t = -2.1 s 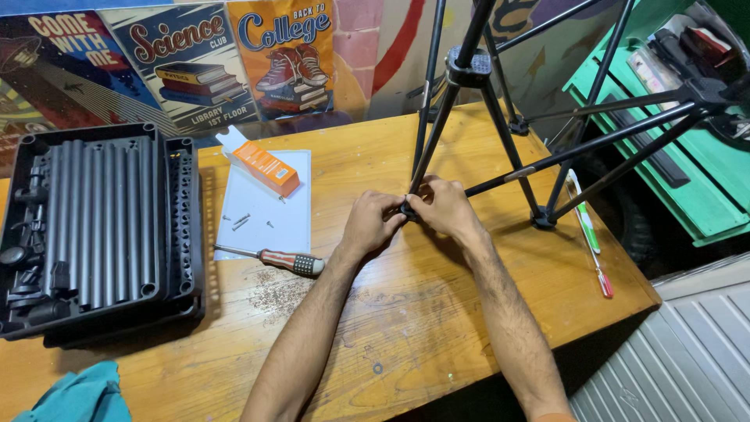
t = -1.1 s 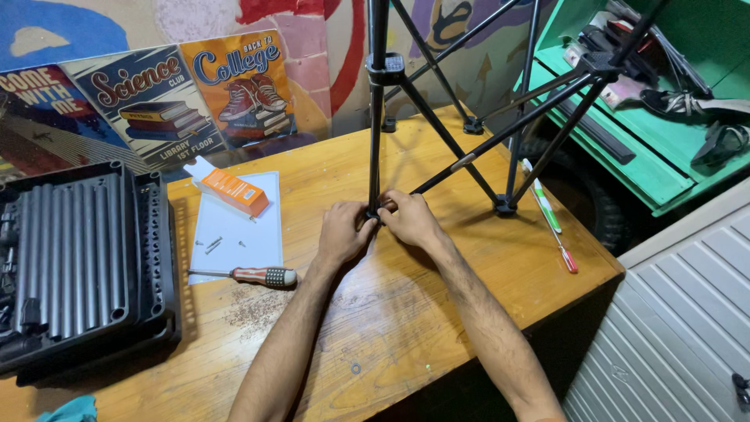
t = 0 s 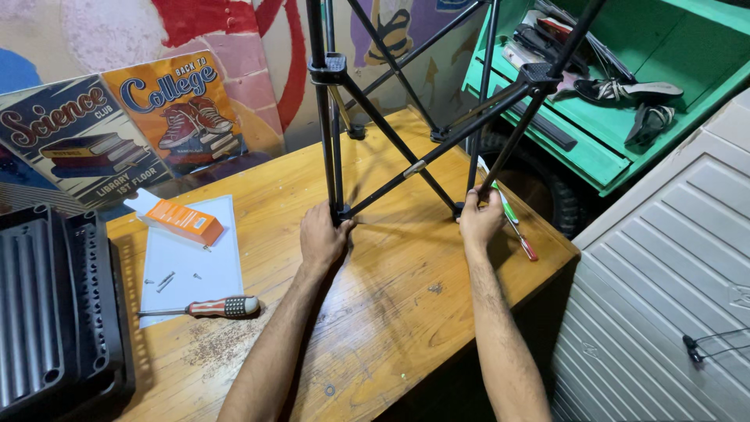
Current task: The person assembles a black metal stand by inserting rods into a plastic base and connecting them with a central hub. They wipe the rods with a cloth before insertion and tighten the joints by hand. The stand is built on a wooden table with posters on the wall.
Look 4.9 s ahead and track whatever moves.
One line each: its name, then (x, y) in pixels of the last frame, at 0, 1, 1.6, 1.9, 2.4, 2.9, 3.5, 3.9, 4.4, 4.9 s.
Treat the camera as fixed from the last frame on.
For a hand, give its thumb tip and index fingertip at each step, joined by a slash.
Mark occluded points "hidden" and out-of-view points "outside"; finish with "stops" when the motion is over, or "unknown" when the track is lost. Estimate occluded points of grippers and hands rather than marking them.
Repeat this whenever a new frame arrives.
black folding metal stand: (422, 115) (409, 109) (398, 102) (392, 105) (383, 97) (384, 96) (389, 112) stops
left hand: (354, 222)/(337, 207) (338, 187)/(325, 161) (343, 192)/(324, 173) (388, 228)/(381, 212) (387, 242)/(384, 228) (374, 246)/(367, 230) (317, 304)/(310, 288) (220, 332)/(210, 323) (181, 284)/(169, 267) (175, 277)/(174, 273)
right hand: (472, 189)/(475, 188) (448, 196)/(451, 196) (426, 199)/(432, 199) (407, 207)/(414, 203) (385, 206)/(396, 205) (391, 209)/(411, 192) (315, 255)/(321, 250) (228, 281)/(229, 271) (218, 256)/(218, 249) (207, 262)/(207, 258)

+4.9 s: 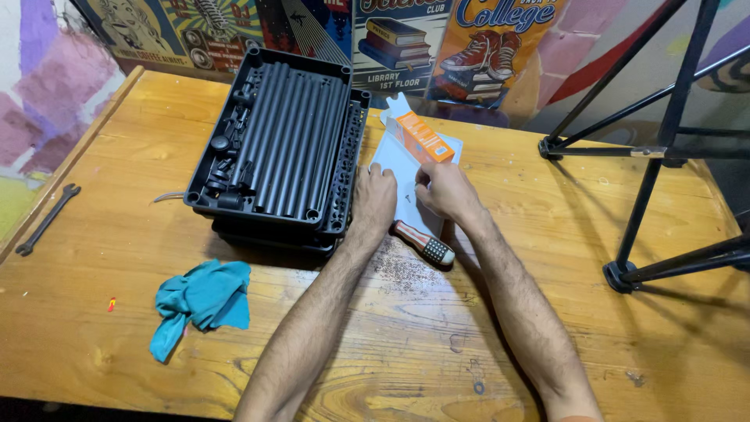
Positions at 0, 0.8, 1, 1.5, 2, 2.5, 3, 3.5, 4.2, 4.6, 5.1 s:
small orange cardboard box: (423, 140) (423, 140) (423, 140) (423, 140) (423, 140) (418, 131) (461, 152) (461, 138) (482, 206) (499, 225) (486, 222)
single small screw: hidden hidden hidden hidden hidden hidden hidden (432, 167) (481, 204) (514, 227) (499, 202)
left hand: (385, 182)/(384, 177) (386, 184)/(381, 177) (386, 185)/(381, 177) (387, 181)/(382, 173) (389, 182)/(384, 173) (390, 177)/(389, 170) (393, 176)/(398, 165) (406, 172)/(404, 166) (418, 169)/(419, 163) (440, 177)/(443, 173) (457, 184)/(463, 175)
right hand: (422, 187)/(421, 183) (404, 206)/(404, 197) (419, 180)/(412, 170) (416, 183)/(400, 165) (398, 184)/(399, 180) (422, 168)/(425, 156) (471, 205)/(469, 199) (433, 174)/(435, 165) (499, 251)/(495, 239) (525, 232)/(523, 225) (507, 205)/(507, 203)

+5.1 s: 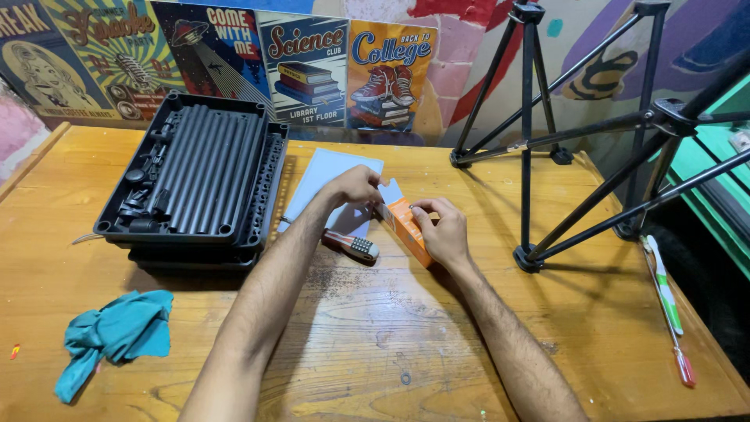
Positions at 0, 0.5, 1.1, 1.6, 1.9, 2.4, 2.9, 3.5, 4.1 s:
small orange cardboard box: (408, 229) (409, 227) (422, 228) (420, 241) stops
single small screw: (411, 207) (413, 207) (455, 188) hidden hidden hidden hidden hidden hidden
left hand: (380, 199)/(386, 191) (384, 204)/(390, 198) (415, 211)/(426, 203) (413, 233)/(427, 223) (424, 229)/(416, 205) (420, 229)/(421, 218) (417, 231)/(418, 216) (423, 211)/(413, 196) (412, 227)/(414, 207)
right hand: (415, 208)/(415, 207) (417, 210)/(417, 207) (460, 191)/(462, 185) (443, 211)/(437, 197) (452, 214)/(451, 207) (448, 240)/(441, 220) (439, 235)/(438, 212) (449, 211)/(444, 199) (436, 230)/(435, 217)

